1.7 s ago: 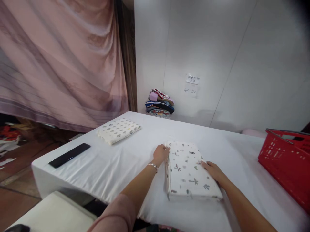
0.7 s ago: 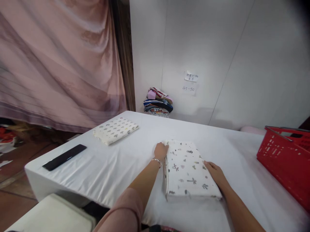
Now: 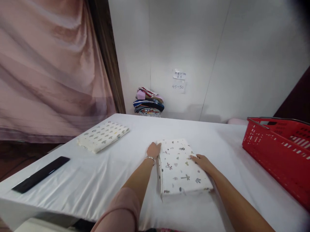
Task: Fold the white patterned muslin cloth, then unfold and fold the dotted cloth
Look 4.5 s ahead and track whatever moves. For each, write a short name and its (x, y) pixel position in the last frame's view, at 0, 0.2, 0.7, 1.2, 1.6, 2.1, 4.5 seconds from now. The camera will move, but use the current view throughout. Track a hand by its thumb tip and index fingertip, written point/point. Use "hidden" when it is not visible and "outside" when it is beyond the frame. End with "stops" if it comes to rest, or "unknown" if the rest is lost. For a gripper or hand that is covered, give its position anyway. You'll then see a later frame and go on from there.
left hand: (160, 143)/(156, 146) (159, 143)/(156, 146) (160, 143)/(157, 145) (159, 145)/(155, 148) (161, 162)/(157, 165) (162, 158)/(155, 154) (164, 155)/(164, 158)
right hand: (191, 157)/(194, 161) (191, 157)/(194, 162) (191, 156)/(193, 161) (193, 158)/(194, 156) (194, 165)/(195, 159) (189, 154)/(194, 149) (189, 155)/(188, 157)

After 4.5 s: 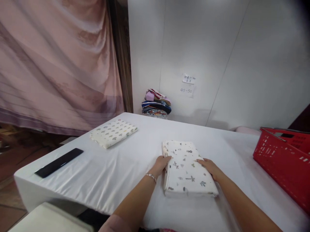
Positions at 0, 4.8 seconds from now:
left hand: (171, 157)/(170, 160) (111, 150)/(112, 144)

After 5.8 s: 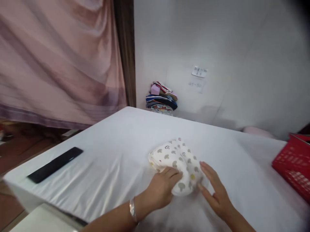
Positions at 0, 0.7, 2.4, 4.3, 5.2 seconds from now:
cream dotted cloth: (176, 164) (180, 168) (191, 174) (191, 174) (217, 101)
left hand: (170, 188)/(185, 178) (167, 181)/(160, 168) (158, 148)/(159, 146) (160, 144)/(167, 140) (174, 63)/(172, 62)

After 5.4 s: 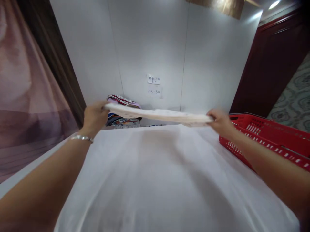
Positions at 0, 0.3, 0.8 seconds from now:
cream dotted cloth: (159, 117) (160, 155) (157, 152)
left hand: (107, 108)/(110, 102) (112, 163)/(115, 157) (182, 185)/(183, 179)
right hand: (206, 122)/(206, 120) (186, 194)/(181, 185) (190, 184)/(187, 185)

